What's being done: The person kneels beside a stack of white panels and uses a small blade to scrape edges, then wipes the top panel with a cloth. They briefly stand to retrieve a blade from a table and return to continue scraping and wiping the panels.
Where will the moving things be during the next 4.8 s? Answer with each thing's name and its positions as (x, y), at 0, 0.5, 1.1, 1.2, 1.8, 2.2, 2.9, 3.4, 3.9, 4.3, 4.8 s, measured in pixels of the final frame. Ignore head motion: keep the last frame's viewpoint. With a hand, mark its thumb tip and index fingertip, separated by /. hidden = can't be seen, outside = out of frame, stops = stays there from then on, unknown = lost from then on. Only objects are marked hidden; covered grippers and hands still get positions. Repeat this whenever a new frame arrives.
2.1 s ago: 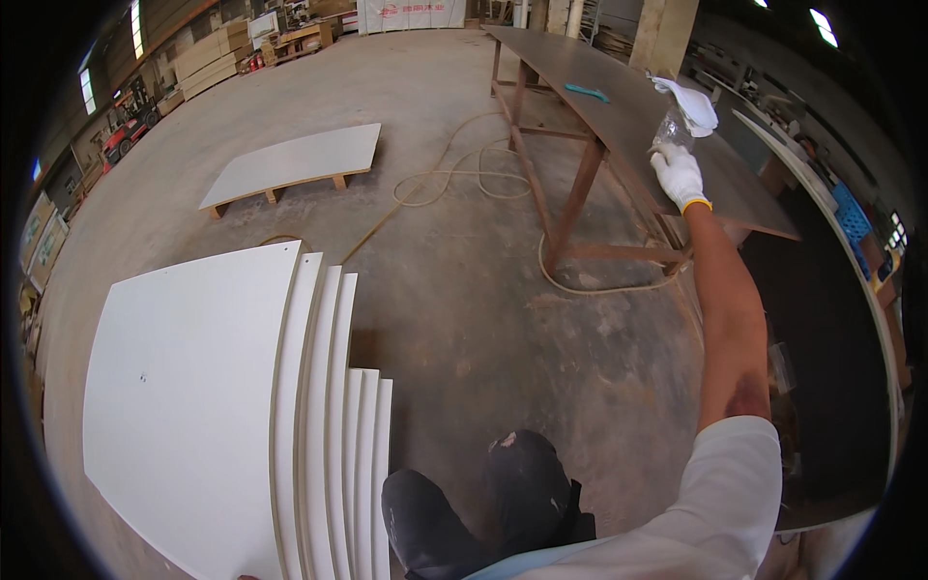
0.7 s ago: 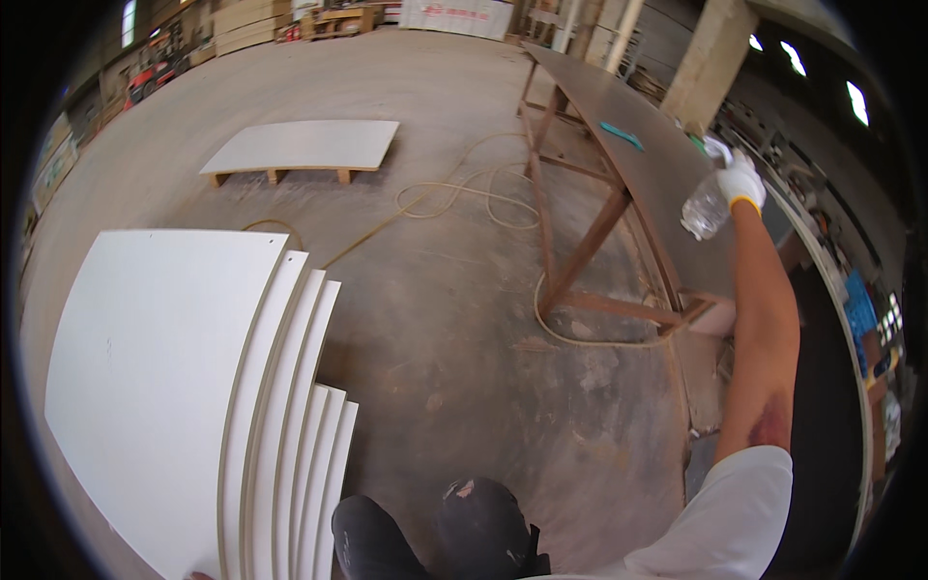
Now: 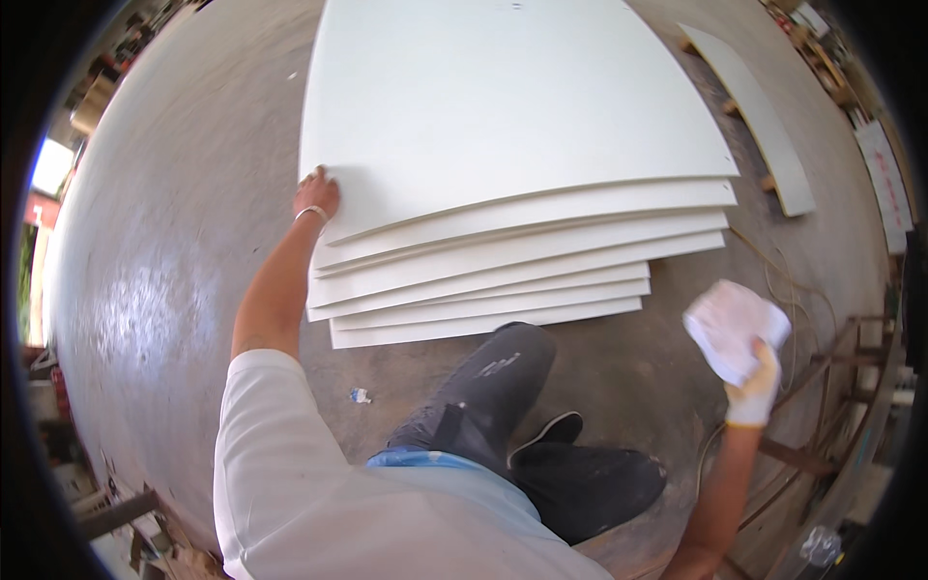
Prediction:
white wiping cloth: (732, 328) (354, 250) (361, 246) (434, 215) (344, 257) (433, 223) (495, 190) (538, 190) (587, 178) (605, 177) (584, 165)
left hand: (332, 180)/(322, 168) (340, 178)/(342, 155) (347, 174)/(347, 148) (349, 173)/(348, 148) (352, 174)/(349, 149) (352, 173)/(349, 149) (344, 178)/(343, 150) (334, 181)/(338, 152) (327, 183)/(334, 153) stops
right hand: (763, 342)/(755, 321) (366, 277)/(351, 245) (373, 264)/(355, 234) (405, 247)/(392, 214) (355, 286)/(335, 257) (424, 258)/(411, 222) (461, 221)/(470, 189) (511, 215)/(504, 186) (547, 194)/(559, 167) (571, 191)/(581, 169) (549, 186)/(556, 164)

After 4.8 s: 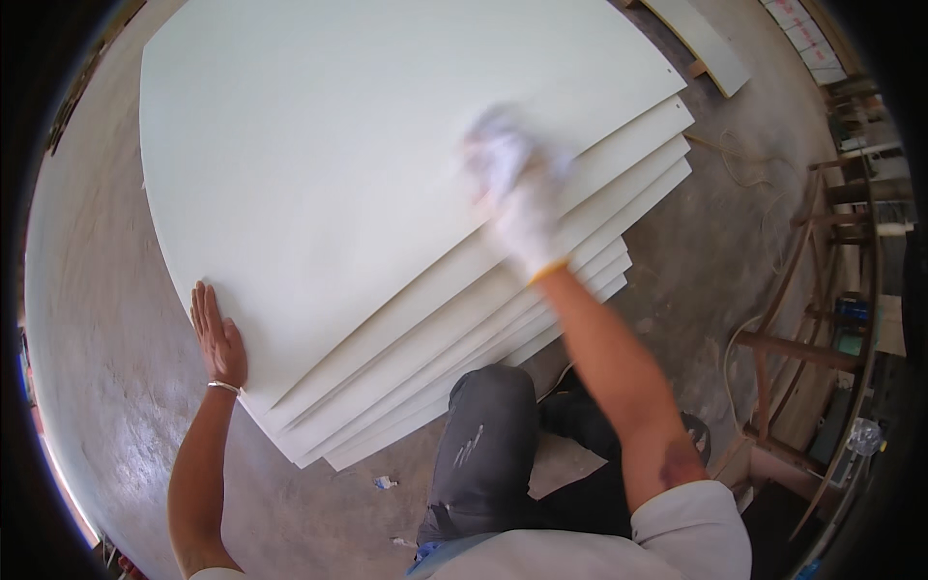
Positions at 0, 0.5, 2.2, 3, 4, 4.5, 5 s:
white wiping cloth: (508, 152) (423, 206) (304, 369) (398, 300) (517, 231) (416, 301) (294, 398)
left hand: (222, 323)/(207, 285) (222, 323)/(207, 285) (245, 301)/(218, 269) (244, 297)/(219, 267) (222, 323)/(207, 280) (218, 324)/(198, 295) (221, 317)/(203, 288)
right hand: (473, 203)/(469, 167) (417, 251)/(399, 227) (325, 381)/(302, 383) (415, 320)/(389, 318) (541, 244)/(503, 228) (435, 328)/(404, 311) (306, 418)/(283, 408)

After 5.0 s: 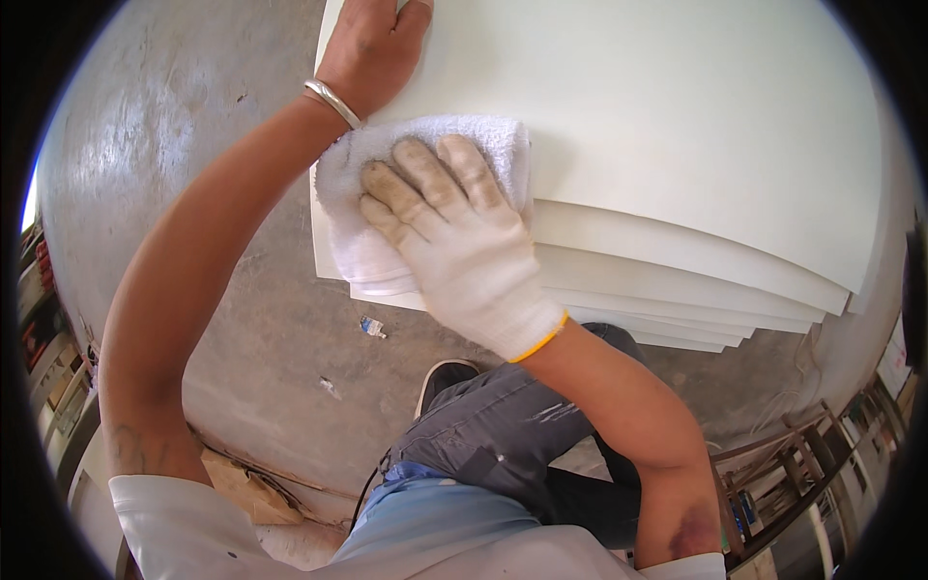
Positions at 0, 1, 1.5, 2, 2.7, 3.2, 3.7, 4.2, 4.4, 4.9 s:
white wiping cloth: (420, 196) (466, 186) (699, 256) (446, 183) (697, 226) (398, 204) (730, 246) (379, 403) (515, 413) (716, 461)
left hand: (397, 7)/outside (422, 5)/outside (419, 6)/outside (413, 6)/outside (414, 9)/outside (403, 16)/outside (410, 26)/outside (427, 34)/outside (429, 35)/outside (388, 189)/(354, 137)
right hand: (416, 238)/(388, 196) (452, 233)/(432, 180) (681, 273)/(697, 232) (454, 233)/(429, 176) (666, 255)/(682, 202) (387, 252)/(361, 200) (683, 265)/(719, 229) (412, 425)/(390, 392) (546, 428)/(534, 390) (731, 495)/(734, 457)

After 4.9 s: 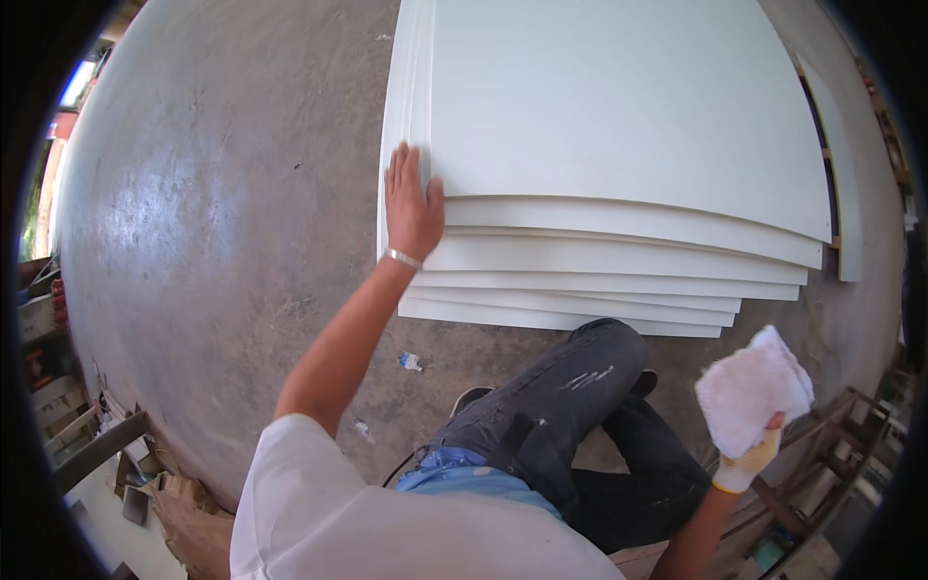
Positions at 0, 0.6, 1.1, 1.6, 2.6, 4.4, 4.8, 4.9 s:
white wiping cloth: (751, 389) (756, 379) (759, 404) (749, 432) (745, 362) (692, 447) (681, 474) (684, 476)
left hand: (434, 181)/(412, 146) (514, 261)/(512, 209) (520, 263)/(509, 210) (549, 269)/(551, 218) (540, 101)/(550, 72) outside stops
right hand: (780, 410)/(767, 380) (787, 404)/(779, 380) (783, 428)/(776, 404) (769, 454)/(761, 430) (707, 349)/(694, 331) (695, 436)/(700, 424) (684, 459)/(688, 447) (686, 463)/(689, 448)

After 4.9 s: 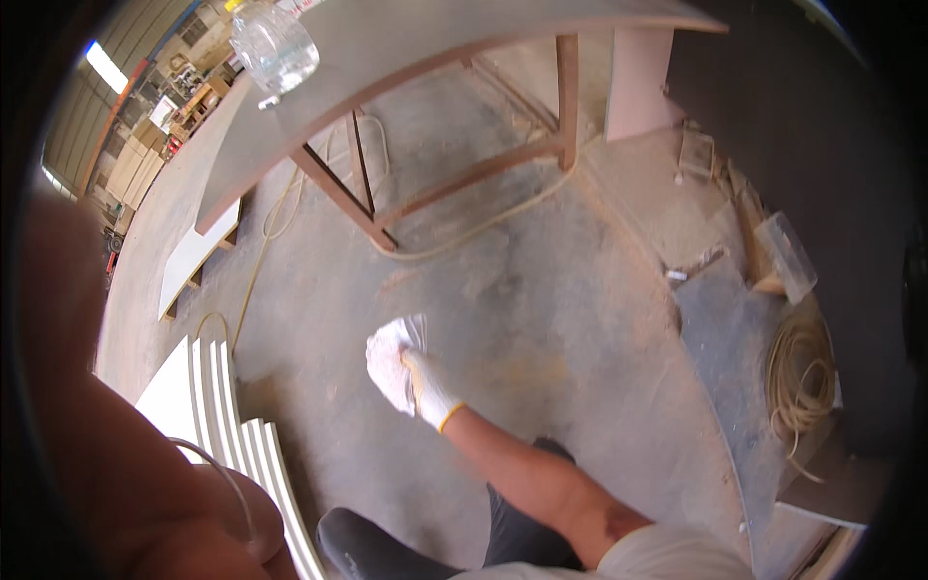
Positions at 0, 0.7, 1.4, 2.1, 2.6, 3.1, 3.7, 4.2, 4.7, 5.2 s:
white wiping cloth: (394, 360) (395, 338) (442, 342) (341, 192) (369, 82) (401, 61) stops
white filler crayon stick: (268, 101) (268, 101) (268, 101) (321, 111) (258, 166) outside outside outside stops
right hand: (399, 346)/(389, 349) (395, 331)/(386, 333) (472, 330)/(458, 329) (434, 214)/(421, 232) (401, 132)/(397, 160) outside (847, 80)/(838, 62) (849, 88)/(845, 75) stops

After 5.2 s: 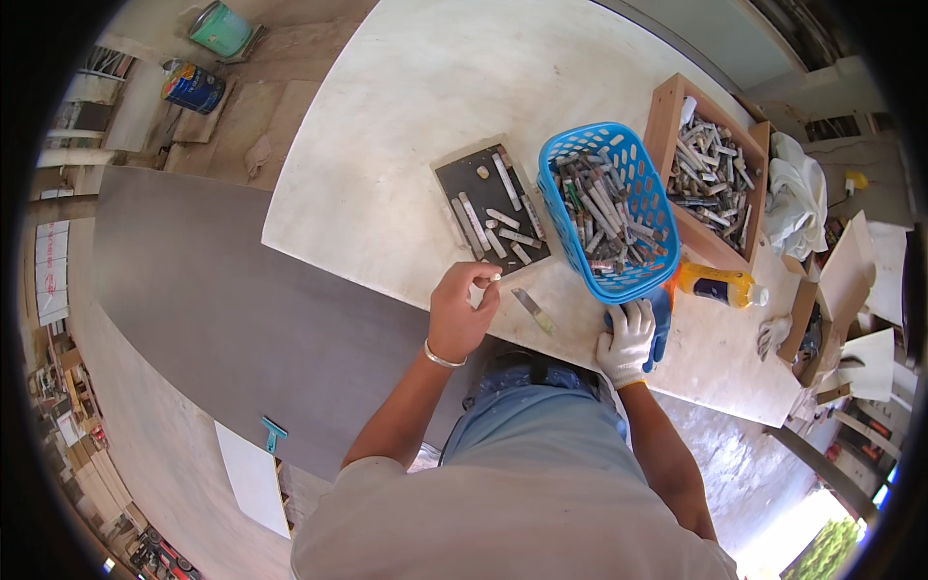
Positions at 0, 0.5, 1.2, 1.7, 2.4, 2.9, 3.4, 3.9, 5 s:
short cream filler crayon stub: (489, 278) (478, 288) (453, 279) (459, 300) (471, 338) (475, 491) (523, 515) (516, 554) outside
left hand: (494, 286)/(492, 275) (487, 297)/(481, 276) (453, 278)/(455, 268) (462, 285)/(467, 278) (474, 350)/(464, 345) (488, 488)/(466, 498) (529, 527)/(516, 519) (518, 563)/(514, 558) outside

